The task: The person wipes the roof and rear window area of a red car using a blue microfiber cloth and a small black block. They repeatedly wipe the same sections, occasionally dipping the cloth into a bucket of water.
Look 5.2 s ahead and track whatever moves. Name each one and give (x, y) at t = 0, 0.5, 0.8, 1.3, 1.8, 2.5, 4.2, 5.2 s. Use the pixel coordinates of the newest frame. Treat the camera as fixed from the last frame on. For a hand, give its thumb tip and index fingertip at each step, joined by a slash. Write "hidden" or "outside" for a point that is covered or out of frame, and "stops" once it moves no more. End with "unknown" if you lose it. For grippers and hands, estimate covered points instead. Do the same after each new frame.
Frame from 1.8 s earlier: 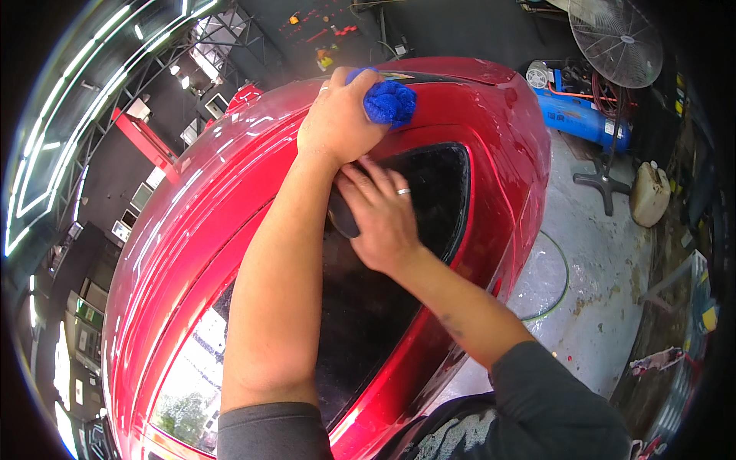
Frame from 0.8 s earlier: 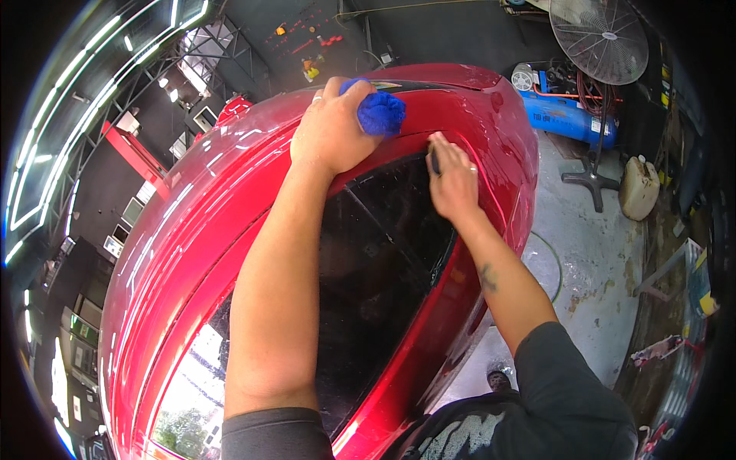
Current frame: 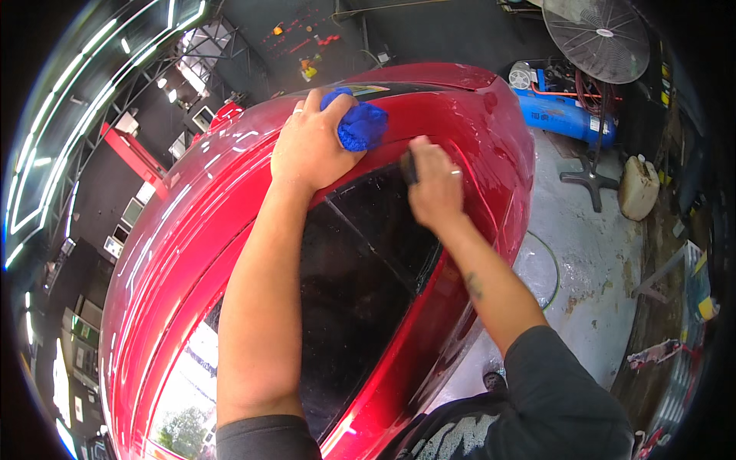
blue microfiber cloth: (360, 124) (393, 125) (348, 128) (153, 253) (163, 244) (163, 242) (160, 245) (166, 239)
small black block: (411, 168) (494, 163) (424, 165) (274, 259) (301, 217) (296, 233) (259, 276) (242, 287)
left hand: (354, 147)/(348, 104) (388, 145)/(386, 108) (345, 153)/(326, 117) (162, 271)/(138, 246) (173, 263)/(143, 237) (174, 262)/(143, 234) (165, 263)/(138, 238) (178, 260)/(147, 230)
right hand: (414, 181)/(413, 144) (484, 158)/(475, 145) (427, 169)/(422, 139) (291, 252)/(270, 217) (313, 223)/(300, 192) (311, 227)/(290, 197) (285, 273)/(245, 243) (258, 284)/(222, 255)

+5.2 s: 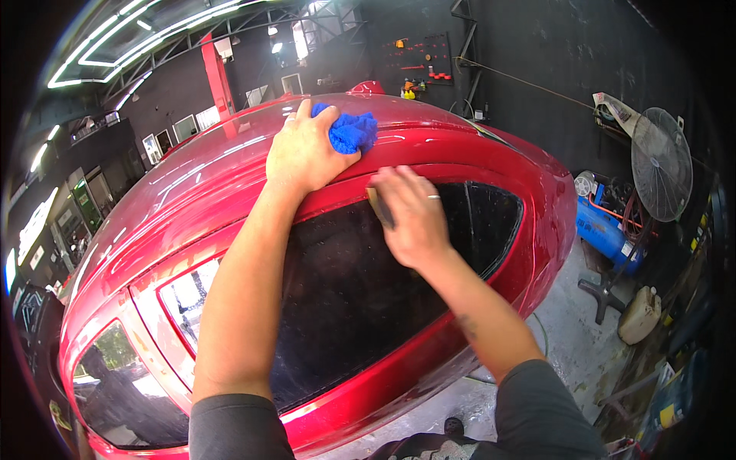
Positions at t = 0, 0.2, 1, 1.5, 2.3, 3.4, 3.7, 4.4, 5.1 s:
blue microfiber cloth: (351, 131) (368, 125) (356, 134) (434, 169) (464, 171) (231, 199) (229, 198) (235, 199) (226, 198)
small black block: (382, 206) (474, 177) (431, 196) (535, 322) (537, 264) (379, 232) (303, 217) (438, 185) (295, 218)
left hand: (351, 152)/(335, 114) (366, 145)/(351, 105) (351, 156)/(357, 105) (438, 183)/(435, 160) (451, 181)/(457, 158) (234, 216)/(219, 182) (229, 214)/(217, 179) (240, 218)/(222, 183) (228, 213)/(221, 179)
right hand: (394, 212)/(386, 173) (468, 177)/(475, 166) (438, 198)/(436, 170) (534, 322)/(541, 310) (549, 258)/(534, 248) (377, 204)/(383, 180) (293, 234)/(298, 202) (431, 185)/(436, 166) (296, 235)/(299, 205)

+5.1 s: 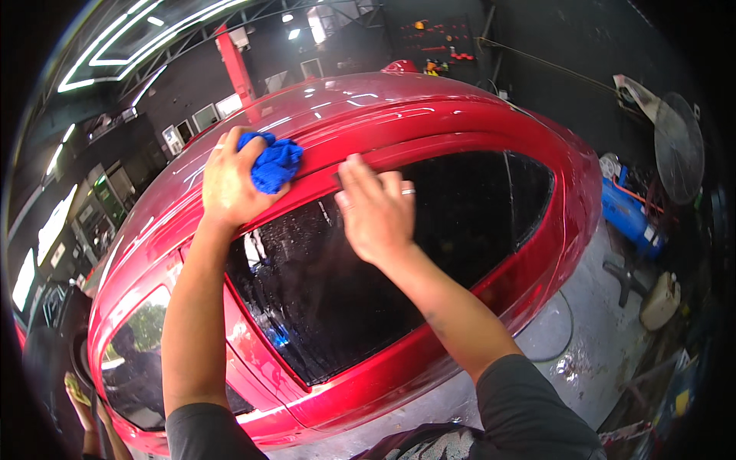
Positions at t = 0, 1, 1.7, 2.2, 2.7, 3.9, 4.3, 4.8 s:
blue microfiber cloth: (275, 163) (264, 167) (253, 171) (271, 159) (284, 156) (225, 170) (224, 170) (232, 163)
small black block: (343, 181) hidden hidden (307, 202) (301, 196) hidden hidden hidden
left hand: (276, 178)/(269, 146) (269, 185)/(256, 150) (257, 185)/(247, 158) (275, 179)/(264, 148) (284, 177)/(268, 141) (227, 188)/(213, 164) (227, 186)/(214, 162) (231, 180)/(215, 156)
right hand: (343, 197)/(347, 168) (405, 162)/(412, 143) (431, 163)/(432, 143) (303, 220)/(302, 191) (302, 218)/(304, 192) (419, 154)/(425, 136) (439, 157)/(442, 140) (364, 187)/(364, 164)

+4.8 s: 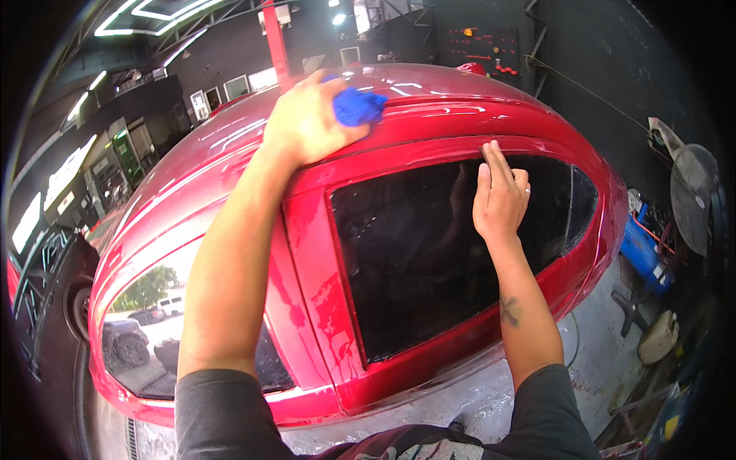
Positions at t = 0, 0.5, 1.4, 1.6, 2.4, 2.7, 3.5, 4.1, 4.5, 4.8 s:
blue microfiber cloth: (358, 107) (373, 104) (488, 152) (537, 155) (360, 143) (276, 194) (292, 223) (288, 291) stops
small black block: hidden hidden (549, 303) (561, 318) (493, 174) (516, 174) (392, 202) (348, 223) (359, 217) (395, 197)
left hand: (354, 123)/(336, 95) (371, 124)/(355, 88) (474, 152)/(484, 136) (530, 156)/(536, 142) (368, 150)/(347, 126) (288, 205)/(267, 182) (304, 234)/(290, 211) (298, 297)/(287, 286) stops
right hand: (481, 167)/(485, 147) (460, 161)/(461, 144) (558, 297)/(552, 288) (572, 312)/(566, 304) (498, 161)/(488, 142) (512, 172)/(505, 148) (399, 191)/(375, 171) (352, 207)/(326, 186) (362, 208)/(336, 183) (382, 197)/(358, 172)

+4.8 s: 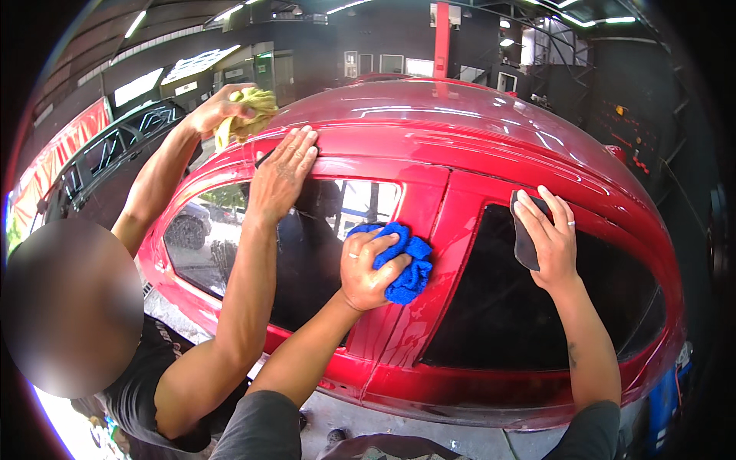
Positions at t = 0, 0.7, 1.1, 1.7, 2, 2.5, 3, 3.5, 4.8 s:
blue microfiber cloth: (405, 263) (405, 264) (402, 274) (401, 275) (401, 276) (402, 278) (402, 280) (402, 281) (371, 282)
small black block: (528, 233) (449, 213) (452, 220) (496, 231) (494, 225) (418, 178) (441, 164) (439, 161) (544, 187)
left hand: (408, 273)/(408, 257) (409, 275)/(406, 258) (405, 281)/(404, 268) (403, 280)/(403, 269) (403, 282)/(403, 270) (404, 284)/(402, 271) (406, 286)/(406, 276) (409, 289)/(401, 275) (391, 286)/(378, 273)
right hand: (518, 228)/(510, 198) (460, 209)/(445, 181) (465, 218)/(451, 188) (497, 228)/(484, 201) (479, 225)/(482, 182) (436, 182)/(424, 149) (456, 175)/(454, 143) (457, 172)/(456, 146) (555, 190)/(562, 176)

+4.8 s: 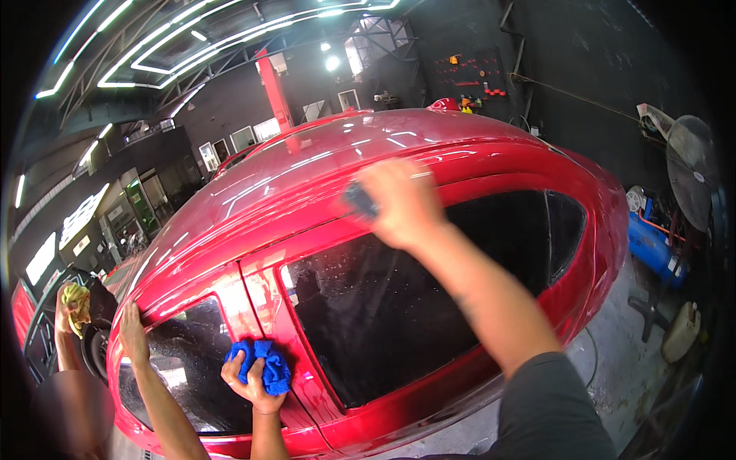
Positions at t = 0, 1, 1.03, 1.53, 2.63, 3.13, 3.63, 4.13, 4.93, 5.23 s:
blue microfiber cloth: (267, 366) (262, 354) (264, 354) (262, 361) (527, 144) (507, 132) (445, 139) (440, 143) (472, 140) (526, 140)
small black block: (361, 200) (340, 196) (357, 194) (409, 168) (577, 167) (592, 170) (594, 166) (510, 164) (568, 162) (575, 170)
left hand: (287, 360)/(267, 356) (282, 358)/(256, 350) (278, 359)/(254, 351) (275, 358)/(250, 353) (532, 154)/(516, 128) (518, 146)/(497, 125) (450, 149)/(435, 134) (453, 153)/(437, 134) (484, 146)/(468, 126) (532, 150)/(523, 128)
right hand: (374, 195)/(374, 177) (383, 194)/(377, 181) (390, 192)/(383, 176) (429, 167)/(430, 165) (574, 165)/(574, 148) (581, 166)/(583, 156) (585, 165)/(586, 154) (521, 162)/(518, 143) (567, 164)/(564, 151) (580, 176)/(581, 159)

